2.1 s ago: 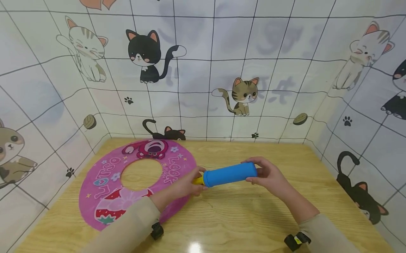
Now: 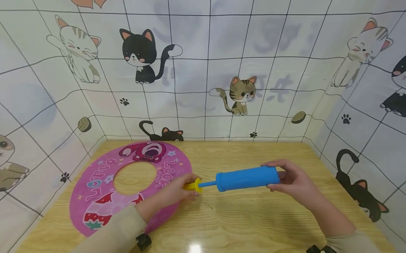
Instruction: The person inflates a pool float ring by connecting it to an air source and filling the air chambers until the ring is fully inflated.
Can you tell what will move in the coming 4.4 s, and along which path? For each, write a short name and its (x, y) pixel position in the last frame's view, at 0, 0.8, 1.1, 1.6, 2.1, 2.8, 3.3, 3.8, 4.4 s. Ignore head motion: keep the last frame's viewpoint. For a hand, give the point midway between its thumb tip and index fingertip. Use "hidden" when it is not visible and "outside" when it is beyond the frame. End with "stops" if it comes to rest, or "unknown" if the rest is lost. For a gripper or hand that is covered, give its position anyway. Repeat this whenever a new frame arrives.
blue hand pump with yellow nozzle: (240, 179) (227, 183) (236, 180) (257, 180) (250, 184) (230, 185) (226, 188) (244, 185) (254, 182)
pink inflatable swim ring: (133, 185) (135, 186) (133, 185) (128, 184) (126, 185) (130, 187) (132, 189) (125, 186) (124, 185)
left hand: (203, 187) (206, 187) (202, 185) (194, 185) (194, 188) (203, 189) (204, 188) (195, 187) (192, 184)
right hand: (269, 175) (252, 180) (266, 179) (293, 180) (282, 182) (256, 185) (253, 187) (276, 184) (288, 181)

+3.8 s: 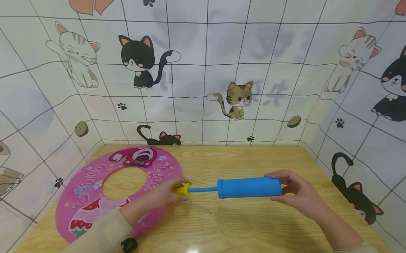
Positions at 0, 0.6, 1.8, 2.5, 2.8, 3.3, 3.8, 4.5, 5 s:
blue hand pump with yellow nozzle: (241, 188) (251, 185) (224, 190) (246, 188) (253, 190) (241, 196) (227, 197) (233, 197) (250, 194)
pink inflatable swim ring: (122, 190) (121, 189) (129, 195) (122, 194) (119, 193) (120, 194) (127, 197) (129, 197) (122, 195)
left hand: (192, 191) (190, 188) (203, 193) (194, 190) (189, 190) (192, 194) (202, 197) (202, 194) (193, 191)
right hand: (273, 186) (285, 184) (250, 190) (278, 187) (287, 190) (272, 197) (254, 198) (263, 199) (285, 194)

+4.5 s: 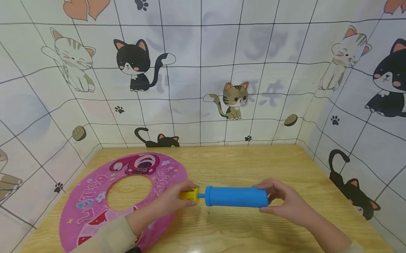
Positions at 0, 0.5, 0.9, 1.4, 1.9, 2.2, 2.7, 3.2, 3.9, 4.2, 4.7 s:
blue hand pump with yellow nozzle: (231, 197) (248, 193) (253, 193) (240, 196) (229, 198) (227, 199) (232, 189) (247, 188) (232, 189) (223, 190) (219, 190)
pink inflatable swim ring: (127, 200) (120, 197) (116, 197) (119, 198) (125, 202) (128, 202) (123, 195) (118, 192) (120, 193) (124, 194) (124, 193)
left hand: (200, 195) (192, 192) (188, 192) (193, 194) (202, 198) (205, 199) (196, 188) (190, 187) (194, 189) stops
right hand: (260, 197) (282, 192) (288, 193) (273, 196) (258, 198) (254, 198) (262, 190) (281, 187) (262, 188) (250, 190) (246, 192)

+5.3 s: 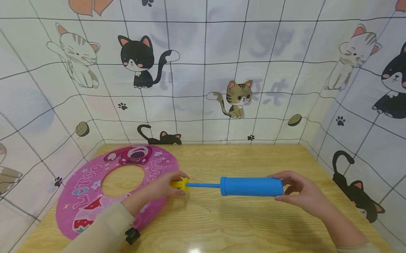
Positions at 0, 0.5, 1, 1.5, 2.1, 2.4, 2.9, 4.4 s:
blue hand pump with yellow nozzle: (243, 186) (245, 183) (226, 185) (223, 187) (247, 185) (251, 187) (238, 190) (249, 187)
pink inflatable swim ring: (121, 188) (122, 189) (125, 190) (128, 192) (121, 188) (120, 189) (125, 191) (123, 188)
left hand: (189, 186) (192, 185) (197, 187) (200, 190) (190, 188) (189, 190) (196, 189) (190, 188)
right hand: (276, 186) (278, 181) (253, 182) (250, 186) (281, 182) (286, 185) (269, 188) (284, 186)

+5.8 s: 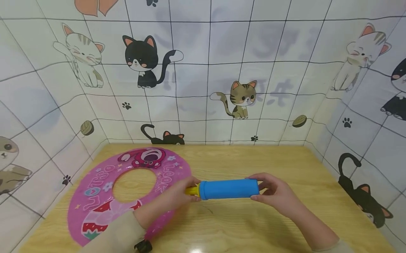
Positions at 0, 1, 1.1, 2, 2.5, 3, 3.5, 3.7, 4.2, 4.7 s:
blue hand pump with yellow nozzle: (225, 189) (253, 189) (248, 190) (221, 193) (240, 191) (256, 191) (237, 189) (229, 189) (225, 190) (243, 188)
pink inflatable swim ring: (133, 192) (127, 184) (126, 184) (130, 189) (128, 188) (126, 186) (129, 187) (131, 188) (132, 189) (126, 188)
left hand: (203, 191) (195, 187) (196, 187) (201, 196) (197, 192) (194, 189) (198, 187) (202, 188) (203, 190) (195, 188)
right hand: (252, 187) (285, 188) (281, 189) (247, 192) (270, 190) (290, 191) (265, 189) (256, 188) (251, 189) (276, 187)

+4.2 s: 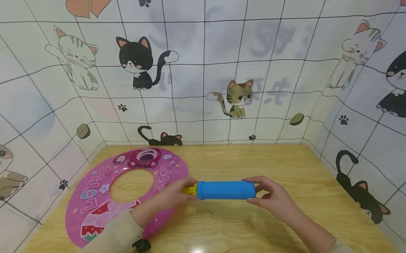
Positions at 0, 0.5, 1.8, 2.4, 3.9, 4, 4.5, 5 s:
blue hand pump with yellow nozzle: (223, 190) (241, 189) (226, 191) (237, 189) (226, 190) (226, 190) (237, 191) (253, 189)
pink inflatable swim ring: (129, 193) (123, 192) (132, 193) (130, 193) (131, 195) (131, 195) (127, 195) (121, 193)
left hand: (201, 191) (193, 190) (205, 190) (200, 189) (205, 191) (205, 191) (198, 191) (190, 190)
right hand: (249, 189) (273, 186) (254, 190) (267, 190) (254, 190) (253, 190) (267, 190) (290, 186)

